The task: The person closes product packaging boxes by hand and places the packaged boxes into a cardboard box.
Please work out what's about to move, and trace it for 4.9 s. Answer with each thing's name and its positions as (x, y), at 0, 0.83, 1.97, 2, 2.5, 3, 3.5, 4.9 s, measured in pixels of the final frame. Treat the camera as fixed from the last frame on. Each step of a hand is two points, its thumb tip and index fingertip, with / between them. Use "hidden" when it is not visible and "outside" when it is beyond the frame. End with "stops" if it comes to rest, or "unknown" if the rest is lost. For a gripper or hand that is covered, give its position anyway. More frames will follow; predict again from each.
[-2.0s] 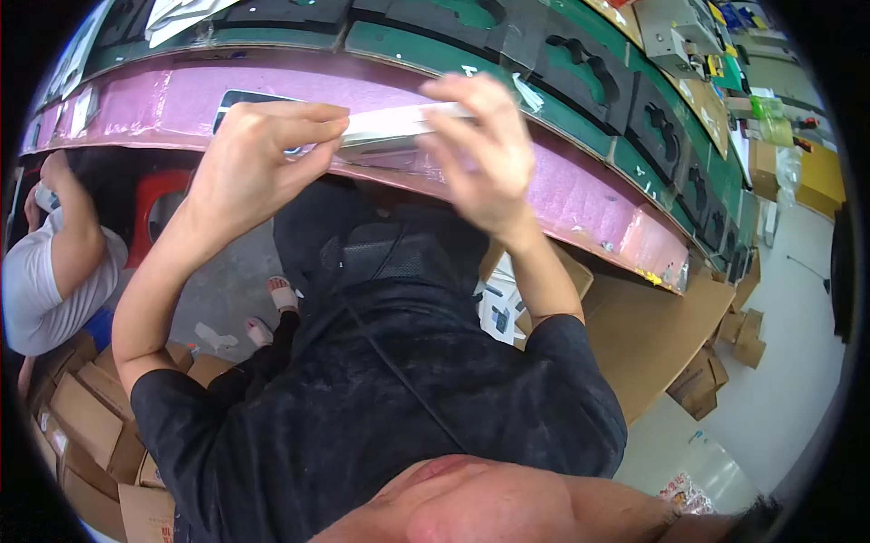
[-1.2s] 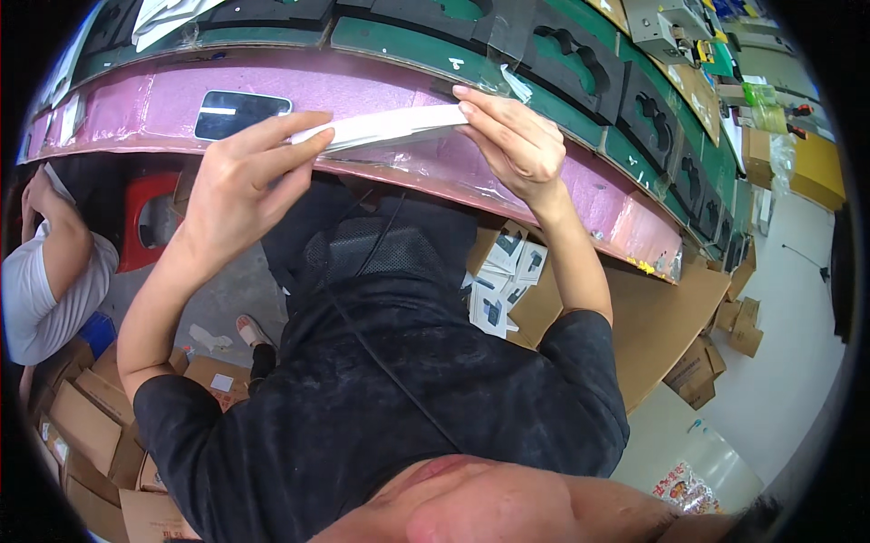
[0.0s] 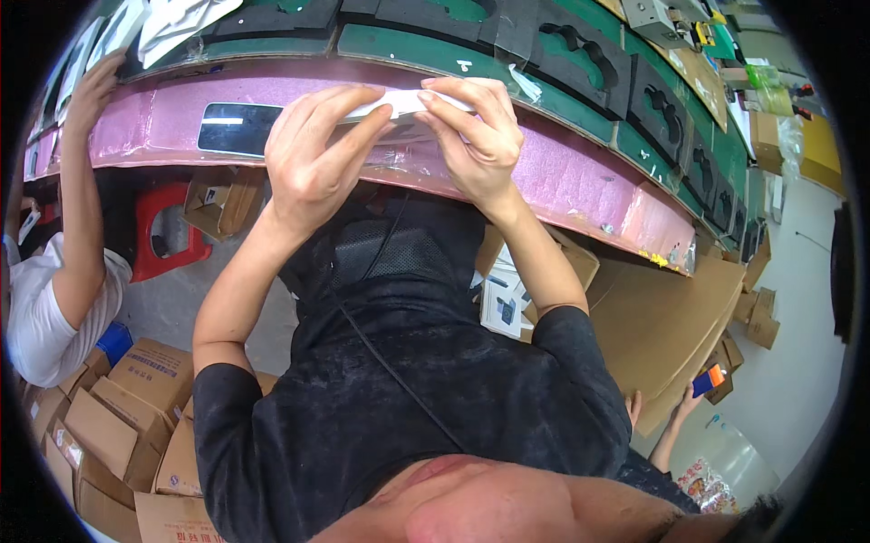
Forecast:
white product box: (394, 109) (389, 105) (394, 127) (399, 122) (595, 297) (492, 312) stops
white product box: (183, 20) (183, 20) (183, 20) (183, 20) (183, 20) (183, 20) outside (391, 110)
left hand: (375, 129)/(388, 105) (374, 132)/(384, 115) (365, 135)/(378, 108) (373, 139)/(385, 108) (520, 179)/(535, 161) (335, 114)/(347, 98) (168, 33)/(180, 36) (295, 112)/(293, 99)
right hand: (417, 116)/(421, 96) (416, 113)/(422, 93) (439, 142)/(440, 110) (450, 149)/(451, 121) (631, 288)/(631, 278) (574, 298)/(577, 296) (549, 251)/(541, 246) (416, 148)/(422, 109)

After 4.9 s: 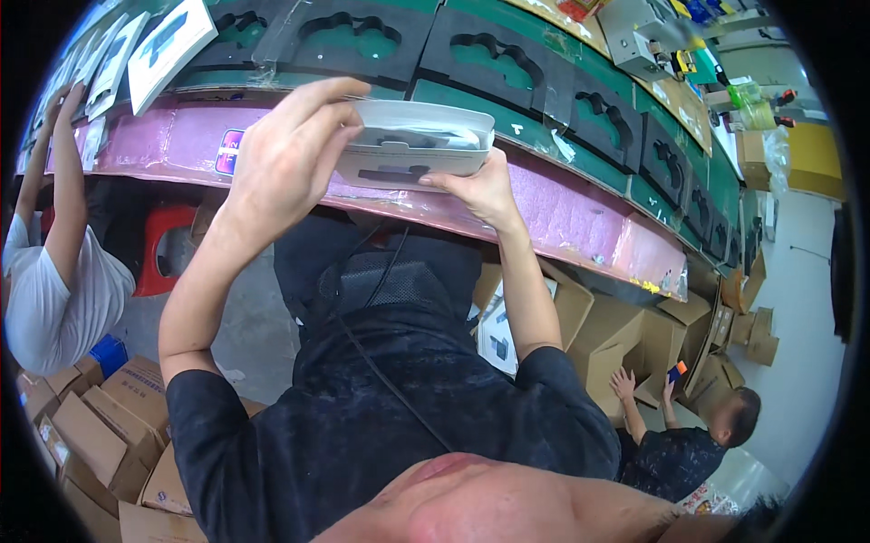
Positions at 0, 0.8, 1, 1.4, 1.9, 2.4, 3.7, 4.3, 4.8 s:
white product box: (412, 144) (442, 151) (446, 151) (410, 152) (395, 136) (390, 141) (381, 139) (389, 137) (390, 135)
left hand: (351, 137)/(351, 128) (386, 170)/(381, 155) (389, 175)/(385, 163) (329, 136)/(333, 94) (335, 131)/(349, 98) (320, 131)/(344, 120) (343, 122)/(350, 105) stops
right hand: (425, 176)/(431, 146) (457, 163)/(468, 139) (458, 161)/(466, 142) (463, 146)/(471, 130) (487, 139)/(471, 106) (473, 139)/(451, 115) (451, 134)/(446, 114) (466, 136)/(447, 117) (451, 139)/(455, 112)

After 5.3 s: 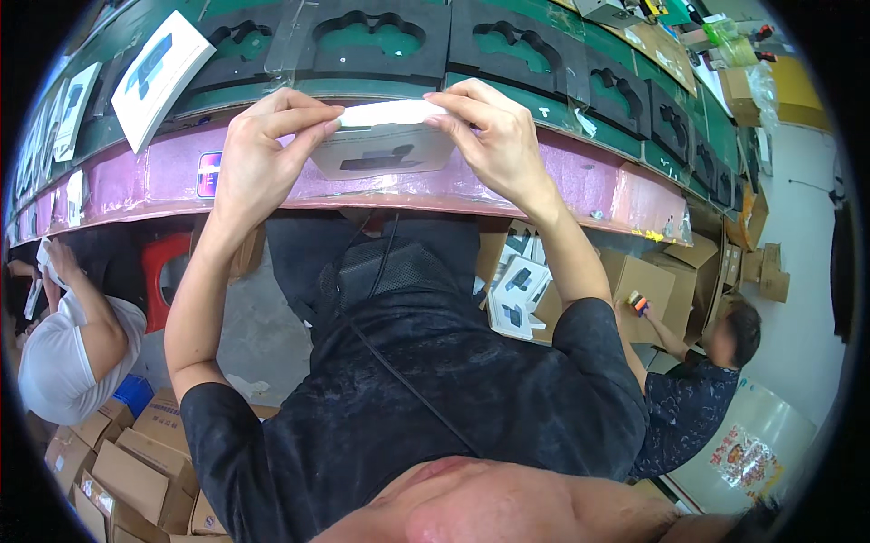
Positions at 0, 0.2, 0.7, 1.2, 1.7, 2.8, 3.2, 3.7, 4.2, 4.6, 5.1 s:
white product box: (385, 138) (380, 140) (374, 140) (379, 137) (374, 139) (379, 134) (375, 135) (367, 140) stops
left hand: (329, 126)/(337, 110) (332, 127)/(339, 108) (330, 124)/(337, 105) (325, 128)/(332, 110) (313, 149)/(323, 122) (313, 146)/(322, 128) (312, 149)/(322, 130) (299, 162)/(311, 140) (300, 173)/(311, 147) (297, 182)/(313, 153) (289, 173)/(308, 145)
right hand: (433, 124)/(434, 100) (417, 129)/(408, 101) (419, 116)/(407, 98) (425, 111)/(422, 95) (443, 119)/(434, 104) (434, 126)/(430, 99) (444, 122)/(427, 107) (430, 136)/(431, 112) (440, 138)/(407, 116) stops

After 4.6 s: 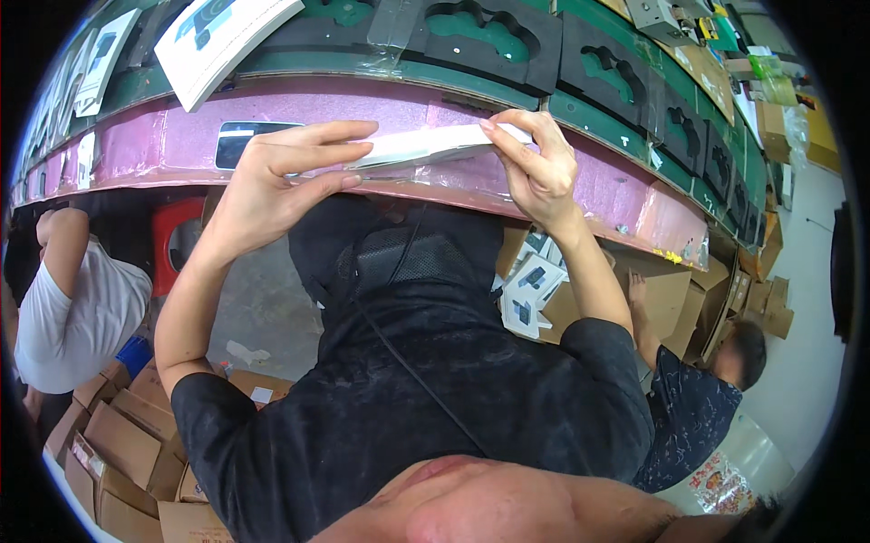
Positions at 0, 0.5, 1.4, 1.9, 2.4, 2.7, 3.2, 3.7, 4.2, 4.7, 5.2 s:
white product box: (428, 145) (424, 142) (420, 140) (415, 136) (407, 138) (405, 136) (402, 133) (398, 128) (391, 124) (387, 121) (383, 127)
left hand: (346, 177)/(369, 147) (334, 165)/(363, 136) (336, 163)/(353, 143) (333, 157)/(347, 136) (326, 167)/(341, 135) (326, 160)/(342, 131) (331, 158)/(317, 143) (326, 149)/(313, 139) (321, 145)/(317, 125) (315, 143)/(318, 124) (310, 148)/(315, 128)
right hand: (501, 147)/(481, 122) (498, 142)/(481, 119) (491, 140)/(472, 117) (378, 162)/(378, 129) (378, 150)/(383, 136) (377, 147)/(380, 132) (365, 144)/(374, 128) (352, 137)/(357, 124) (353, 137)/(351, 123) (350, 135)/(342, 122) (342, 158)/(336, 145)

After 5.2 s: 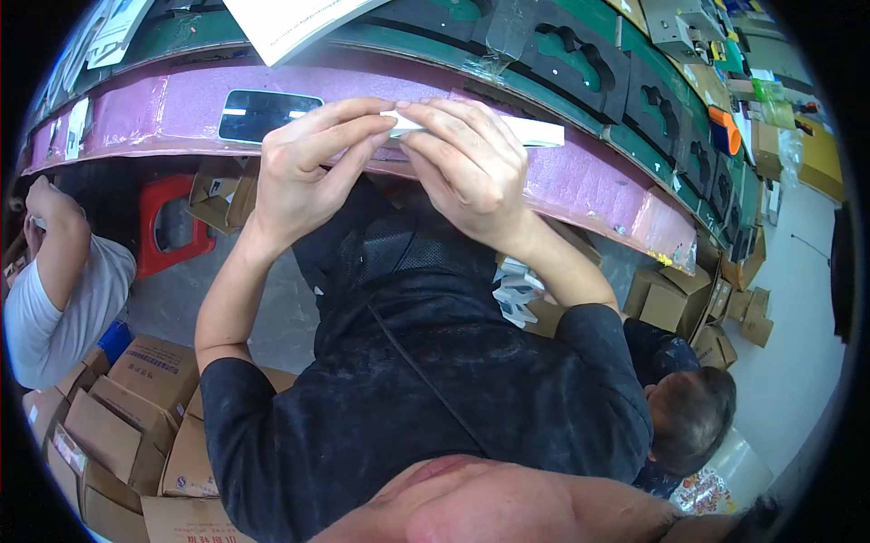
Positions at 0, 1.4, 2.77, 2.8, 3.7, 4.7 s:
white product box: (465, 128) (446, 118) (427, 122) (429, 120) (421, 84) (392, 80)
left hand: (378, 137)/(389, 117) (354, 125)/(372, 107) (395, 130)/(422, 111) (395, 130)/(421, 110) (395, 93)/(412, 77) (369, 83)/(386, 73)
right hand: (412, 152)/(414, 139) (401, 143)/(393, 125) (449, 130)/(456, 112) (448, 128)/(456, 111) (422, 91)/(419, 80) (399, 84)/(392, 72)

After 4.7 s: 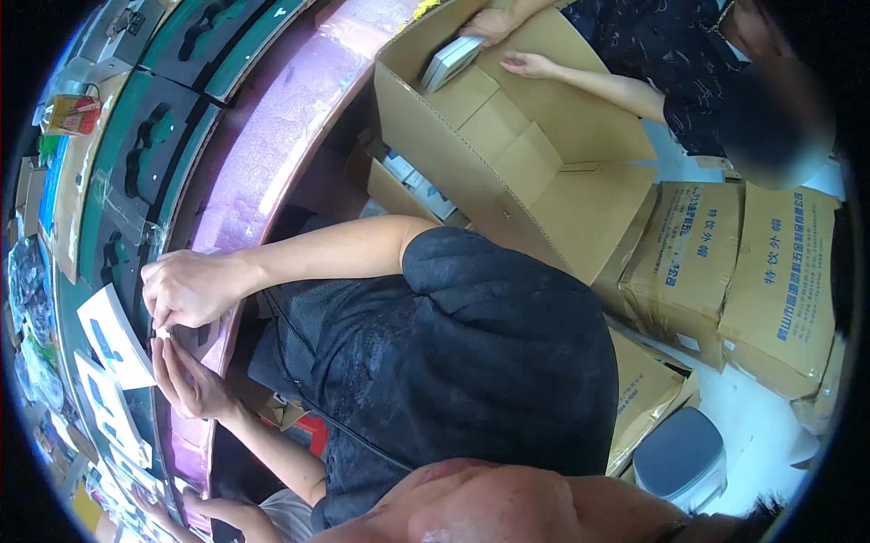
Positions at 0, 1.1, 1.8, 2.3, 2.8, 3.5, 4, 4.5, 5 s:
white product box: (169, 330) (177, 336) (178, 354) (174, 357) (176, 362) (187, 349) (572, 54) (450, 73) (440, 65)
left hand: (171, 345)/(162, 339) (161, 347)/(149, 336) (172, 388)/(157, 379) (163, 379)/(150, 368) (167, 383)/(153, 372) (135, 364)/(120, 344) (155, 325)/(150, 307) (193, 335)/(188, 327) (194, 332)/(191, 324)
right hand: (170, 327)/(163, 330) (165, 331)/(159, 335) (165, 341)/(158, 343) (163, 351)/(157, 349) (167, 365)/(161, 356) (162, 351)/(161, 301) (607, 35)/(607, 47) (451, 59)/(468, 62) (431, 55)/(436, 56)

